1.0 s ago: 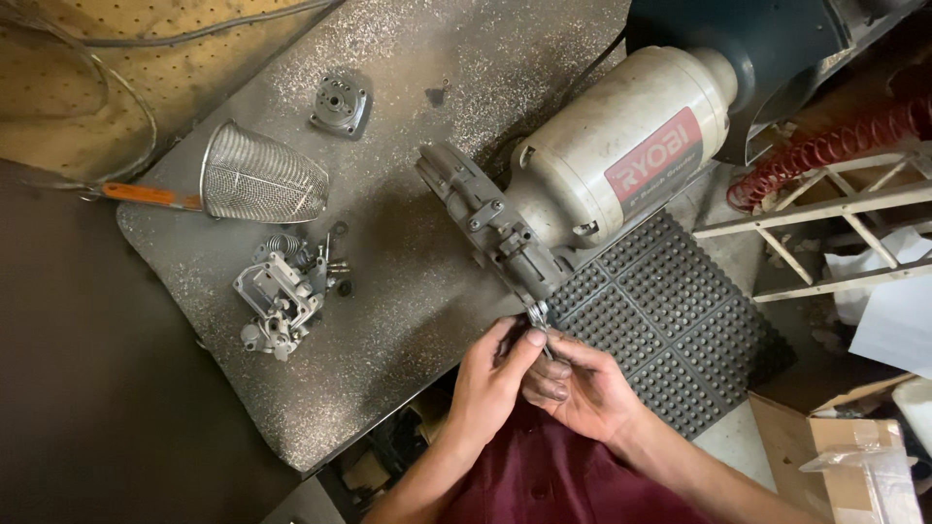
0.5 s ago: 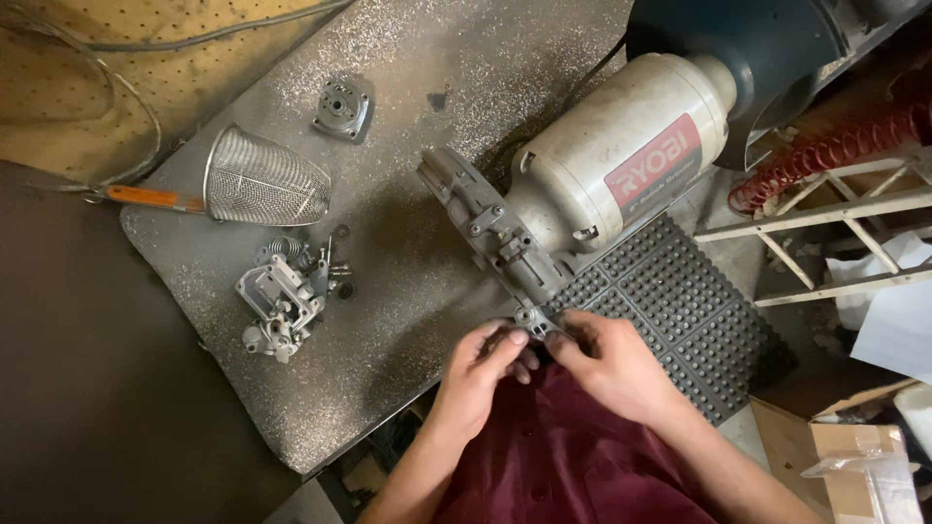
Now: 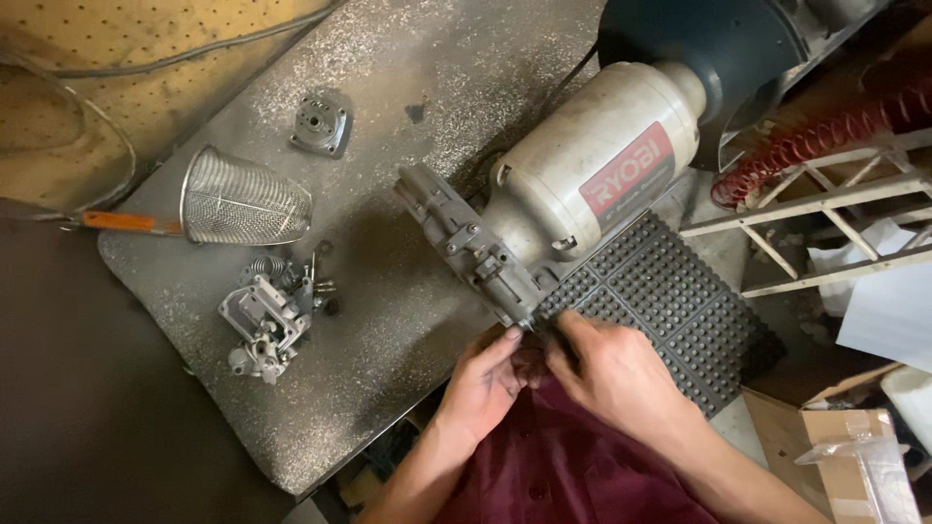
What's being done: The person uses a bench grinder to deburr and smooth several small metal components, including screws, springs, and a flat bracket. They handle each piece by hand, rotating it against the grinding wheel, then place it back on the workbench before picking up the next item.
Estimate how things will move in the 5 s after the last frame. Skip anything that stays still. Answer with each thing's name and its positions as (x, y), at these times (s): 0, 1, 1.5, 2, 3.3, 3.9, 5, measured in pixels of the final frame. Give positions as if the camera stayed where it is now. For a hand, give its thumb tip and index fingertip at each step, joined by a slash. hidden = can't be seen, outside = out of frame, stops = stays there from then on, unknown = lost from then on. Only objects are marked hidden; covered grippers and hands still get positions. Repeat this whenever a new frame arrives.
small metal lever with coil spring: (530, 333) (526, 331) (526, 331) (509, 331) (530, 330) (539, 337) (524, 334)
left hand: (518, 336)/(533, 333) (508, 328)/(529, 322) (510, 329)/(535, 324) (494, 329)/(518, 331) (518, 341)/(534, 319) (546, 373)/(541, 355) (505, 328)/(504, 335)
right hand: (551, 349)/(574, 350) (537, 316)/(559, 331) (539, 311)/(561, 328) (520, 331)/(528, 347) (533, 335)/(530, 320) (555, 345)/(541, 342) (547, 294)/(548, 337)

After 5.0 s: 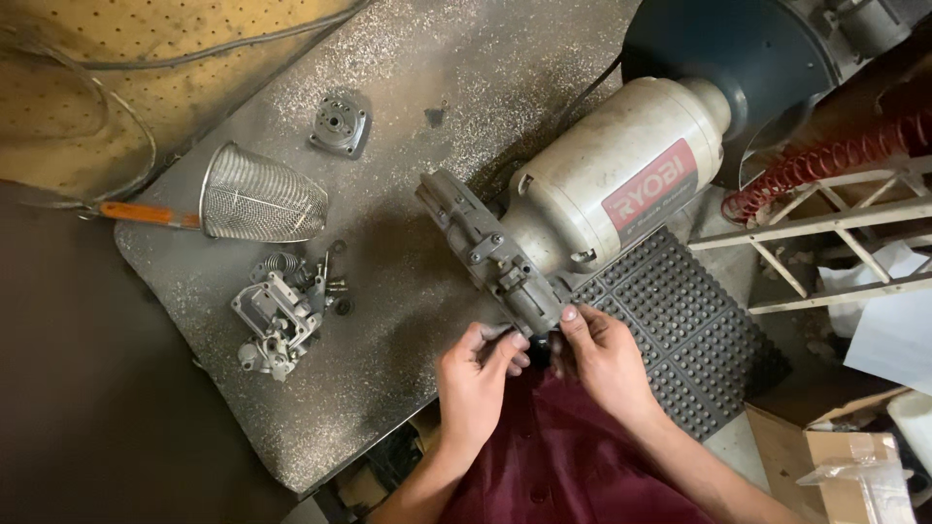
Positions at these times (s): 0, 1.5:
small metal lever with coil spring: (539, 344) (537, 383)
left hand: (520, 337)/(518, 344) (522, 436)/(509, 414)
right hand: (564, 305)/(562, 348) (565, 391)/(525, 347)

